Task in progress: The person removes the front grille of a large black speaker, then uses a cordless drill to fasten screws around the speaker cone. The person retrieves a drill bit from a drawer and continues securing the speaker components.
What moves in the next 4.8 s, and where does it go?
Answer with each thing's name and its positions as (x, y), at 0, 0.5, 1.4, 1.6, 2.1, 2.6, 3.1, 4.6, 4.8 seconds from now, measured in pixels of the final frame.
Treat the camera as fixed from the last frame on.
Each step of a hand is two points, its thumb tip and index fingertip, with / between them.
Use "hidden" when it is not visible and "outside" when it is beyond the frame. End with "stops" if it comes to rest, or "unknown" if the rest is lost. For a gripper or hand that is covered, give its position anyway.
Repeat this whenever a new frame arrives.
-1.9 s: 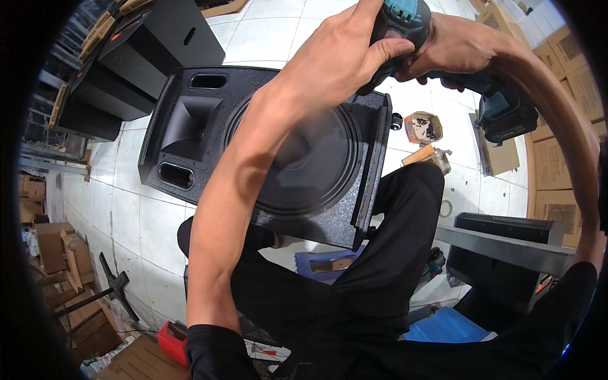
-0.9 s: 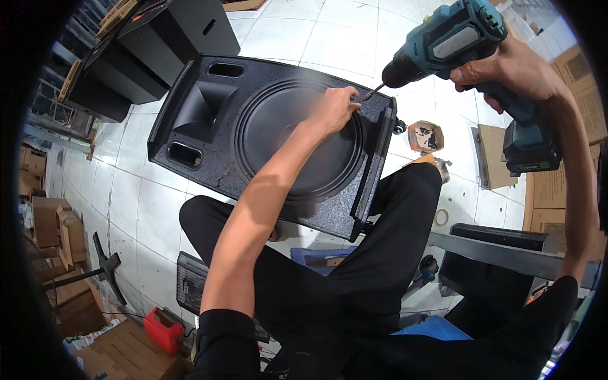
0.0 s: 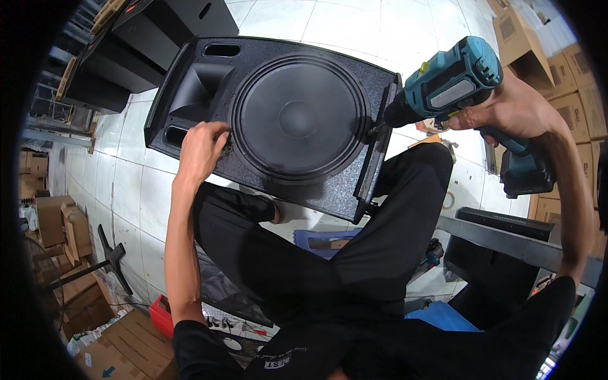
teal and black cordless drill: (454, 84) (451, 78) (443, 76) (444, 73) (432, 78) (403, 60) (383, 46) (407, 45) (457, 46)
left hand: (224, 132)/(224, 125) (219, 146)/(220, 139) (217, 147)/(219, 141) (217, 147)/(219, 143) (219, 145)/(219, 142) (213, 123)/(212, 112) (404, 70)/(358, 7) (344, 94)/(342, 75) (362, 139)/(364, 123)
right hand: (454, 121)/(452, 108) (453, 118)/(453, 107) (446, 117)/(447, 106) (446, 116)/(446, 103) (446, 117)/(428, 75) (431, 101)/(410, 92) (409, 91)/(377, 84) (436, 90)/(410, 77) (483, 91)/(457, 63)

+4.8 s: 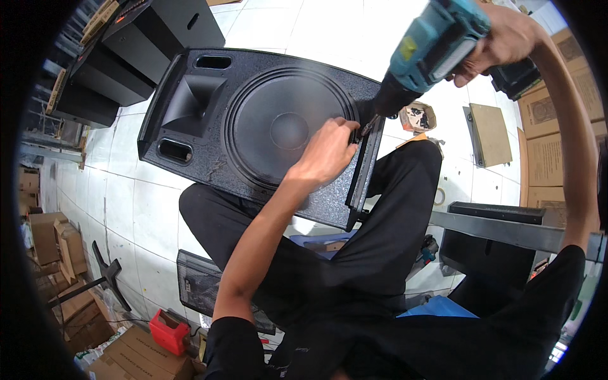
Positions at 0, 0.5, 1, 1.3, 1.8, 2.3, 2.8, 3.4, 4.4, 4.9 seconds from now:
teal and black cordless drill: (439, 47) (510, 137) (497, 184) (496, 196) (483, 225) (448, 254) (440, 251) (401, 222) hidden hidden
left hand: (352, 141)/(353, 126) (343, 128)/(340, 123) (213, 159)/(209, 154) (211, 163)/(208, 161) (198, 147)/(193, 141) (468, 211)/(464, 207) (453, 239)/(447, 234) (396, 257)/(403, 252) (236, 160)/(238, 154) (210, 118)/(207, 116)
right hand: (464, 87)/(439, 64) (501, 167)/(501, 140) (490, 202)/(481, 185) (491, 206)/(478, 194) (472, 222)/(475, 212) (433, 251)/(459, 230) (418, 276)/(452, 240) (392, 227)/(402, 224) (398, 213)/(409, 211) (372, 89)/(378, 87)

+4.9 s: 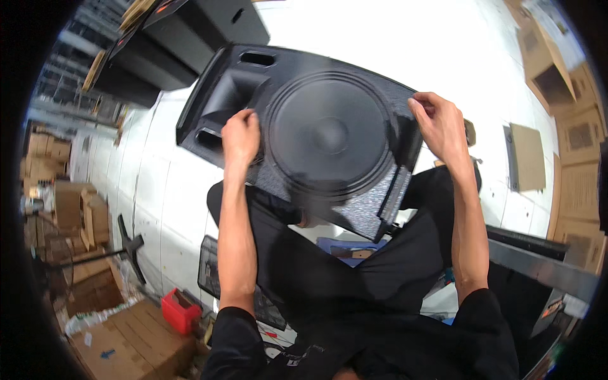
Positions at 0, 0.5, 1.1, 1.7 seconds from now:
left hand: (252, 113)/(249, 111) (265, 120)/(261, 125) (277, 113)/(260, 126) (277, 112)/(257, 125)
right hand: (417, 102)/(422, 101) (386, 107)/(405, 113) (380, 104)/(402, 117) (382, 96)/(404, 116)

